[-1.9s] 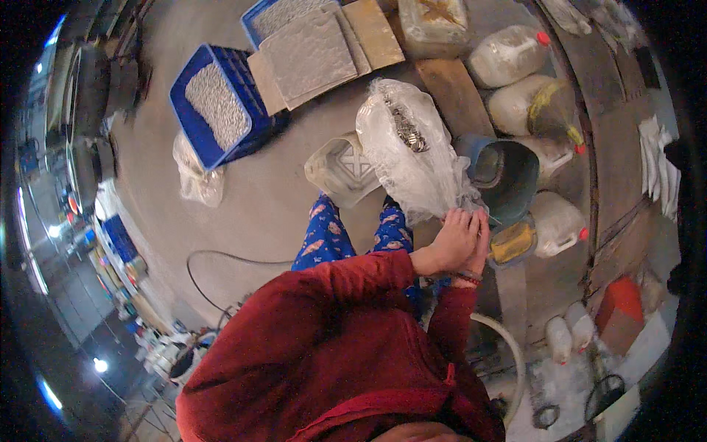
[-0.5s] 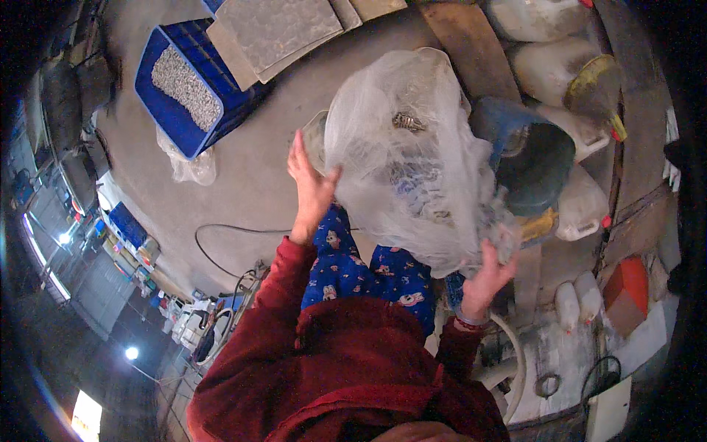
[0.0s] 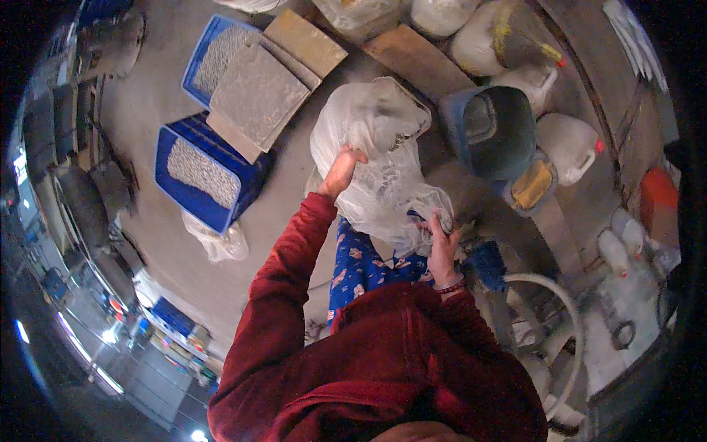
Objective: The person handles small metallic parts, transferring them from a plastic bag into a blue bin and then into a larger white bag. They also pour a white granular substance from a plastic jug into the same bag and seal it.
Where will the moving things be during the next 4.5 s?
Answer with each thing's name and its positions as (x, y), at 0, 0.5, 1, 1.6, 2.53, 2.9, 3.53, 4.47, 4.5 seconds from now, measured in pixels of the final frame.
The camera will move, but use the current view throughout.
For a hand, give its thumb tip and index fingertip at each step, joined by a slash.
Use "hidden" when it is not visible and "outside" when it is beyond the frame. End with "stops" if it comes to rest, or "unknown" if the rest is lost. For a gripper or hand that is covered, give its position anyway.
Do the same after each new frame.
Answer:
white mesh bag of metal parts: (378, 160) (408, 154) (397, 149) (400, 167) (394, 189) (410, 239) (424, 194) (415, 160) (418, 155)
left hand: (358, 163)/(372, 149) (437, 61)/(448, 57) (363, 34)/(367, 27) (394, 88)/(400, 70) (330, 84)/(333, 13) (446, 113)/(502, 30) (419, 73)/(450, 48) (401, 116)/(395, 97) (401, 111)/(392, 87)
right hand: (430, 218)/(431, 209) (420, 225)/(415, 216) (437, 241)/(428, 234) (439, 269)/(438, 257) (452, 292)/(456, 279) (483, 335)/(479, 321) (456, 261)/(462, 254) (435, 240)/(439, 228) (437, 238)/(441, 226)

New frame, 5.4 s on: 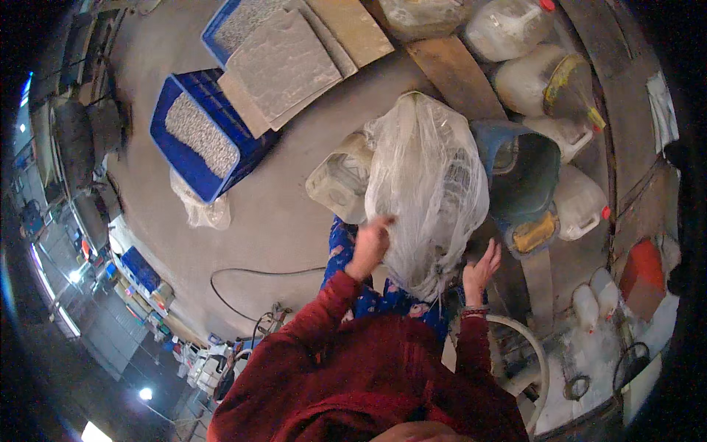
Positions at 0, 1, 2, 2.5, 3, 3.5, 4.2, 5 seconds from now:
white mesh bag of metal parts: (425, 188) (432, 130) stops
white mesh bag of metal parts: (202, 207) (202, 207) (202, 207) (202, 207) (202, 207) (202, 207) (198, 190) (141, 248)
cut-open translucent white plastic jug: (340, 179) (340, 179) (340, 179) (359, 181) (373, 163) (366, 154) stops
left hand: (384, 231)/(390, 216) (372, 152)/(365, 133) (360, 131)/(344, 110) (339, 205)/(334, 202) (349, 178)/(340, 175) (304, 215)/(306, 213) (212, 196)/(217, 194) (156, 259)/(160, 258)
right hand: (479, 257)/(489, 241) (454, 183)/(463, 177) (443, 163)/(450, 161) (384, 208)/(392, 208) (399, 191)/(401, 188) (391, 231)/(394, 237) (287, 296)/(306, 281) (233, 280)/(236, 271)

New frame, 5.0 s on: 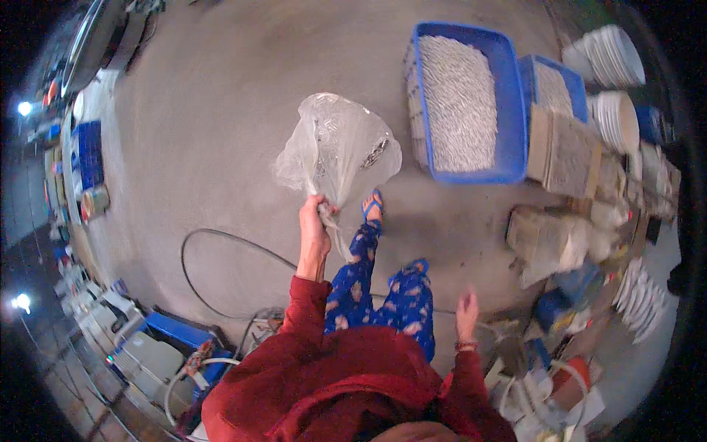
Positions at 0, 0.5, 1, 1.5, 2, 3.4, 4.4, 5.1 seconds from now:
white mesh bag of metal parts: (337, 149) (493, 346) (529, 406) (591, 395) (629, 364) (612, 311) (582, 269) (598, 281)
left hand: (320, 193)/(329, 198) (452, 379)/(442, 380) (523, 411)/(516, 405) (622, 367)/(614, 368) (641, 351)/(639, 346) (615, 313)/(604, 313) (618, 303)/(615, 300) (633, 327)/(630, 323)
right hand: (456, 300)/(463, 290) (428, 388)/(462, 351) (510, 411)/(529, 399) (562, 434)/(563, 432) (609, 400)/(611, 395) (609, 343)/(613, 337) (546, 272)/(555, 265) (566, 289)/(566, 282)

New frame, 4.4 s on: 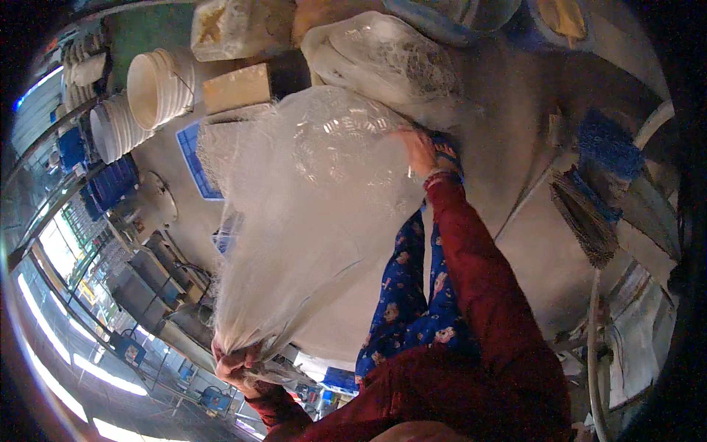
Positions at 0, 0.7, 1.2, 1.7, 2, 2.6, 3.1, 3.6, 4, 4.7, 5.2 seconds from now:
white mesh bag of metal parts: (326, 177) (287, 226) (339, 195) (334, 211) (329, 217) (341, 201) (340, 231) (326, 300) (336, 272) (353, 208) (331, 184)
left hand: (237, 358)/(243, 358) (220, 418)/(225, 411) (273, 361)/(275, 356) (285, 371)/(278, 355) (289, 362)/(287, 344) (326, 329)/(326, 315) (294, 366)/(283, 349) (290, 418)/(273, 405) (303, 389)/(287, 376) (336, 326)/(332, 302) (294, 204)/(295, 215)
right hand: (404, 152)/(391, 128) (371, 221)/(371, 198) (401, 167)/(393, 153) (356, 129)/(356, 111) (362, 157)/(348, 140) (379, 140)/(377, 126) (382, 118)/(379, 108) (368, 148)/(368, 147) (372, 141)/(370, 137) (391, 170)/(384, 157) (452, 164)/(459, 154)

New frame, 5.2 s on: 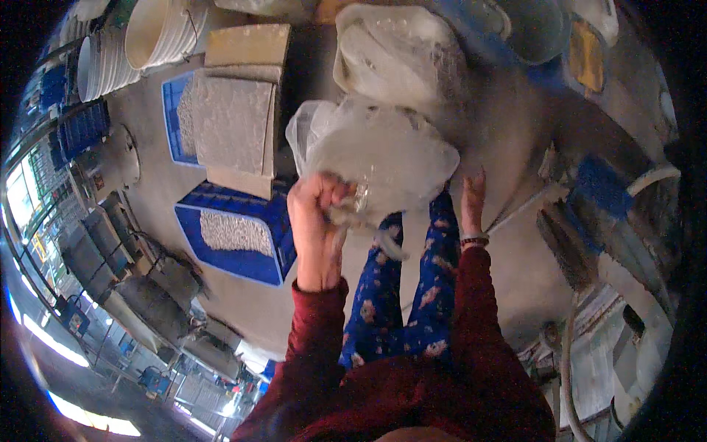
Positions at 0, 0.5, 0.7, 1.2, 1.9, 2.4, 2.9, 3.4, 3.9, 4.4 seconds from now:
white mesh bag of metal parts: (376, 160) (387, 166) (381, 162) (380, 177) (372, 168) (327, 161) (334, 180) (341, 169) (359, 160) (367, 147)
left hand: (324, 175)/(322, 188) (331, 135)/(325, 143) (319, 126)/(318, 128) (363, 193)/(356, 183) (373, 219)/(364, 212) (420, 135)/(405, 130) (441, 154)/(418, 129) (331, 260)/(350, 258) (387, 207)/(391, 200) (421, 122)/(418, 121)
right hand: (456, 173)/(462, 165) (364, 199)/(355, 202) (368, 231)/(372, 244) (345, 245)/(344, 235) (334, 244)/(322, 232) (424, 160)/(448, 108) (435, 174)/(454, 136) (393, 74)/(388, 70) (411, 126)/(410, 118) (404, 143)/(409, 122)

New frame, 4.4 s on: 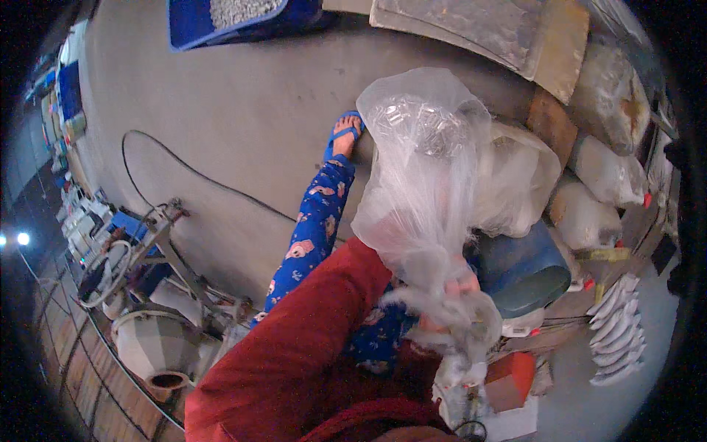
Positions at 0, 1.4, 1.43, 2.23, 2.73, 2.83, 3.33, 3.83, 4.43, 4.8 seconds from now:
white mesh bag of metal parts: (420, 160) (461, 167) (461, 168) (436, 156) (454, 223) (462, 245) (439, 290) (429, 304) (452, 289) (453, 287)
left hand: (442, 208)/(440, 198) (403, 180)/(405, 167) (407, 168)/(411, 158) (394, 227)/(421, 212) (452, 135)/(444, 144) (492, 138)/(473, 151) (495, 144)/(463, 131) (465, 242)/(439, 228) (486, 203)/(470, 188) (466, 189)/(452, 162)
right hand: (462, 276)/(469, 259) (551, 195)/(528, 182) (550, 191)/(528, 180) (423, 238)/(436, 226) (428, 297)/(422, 289) (419, 315)/(413, 310) (371, 394)/(366, 396) (412, 368)/(409, 359) (413, 360)/(403, 352) (351, 388)/(341, 382)

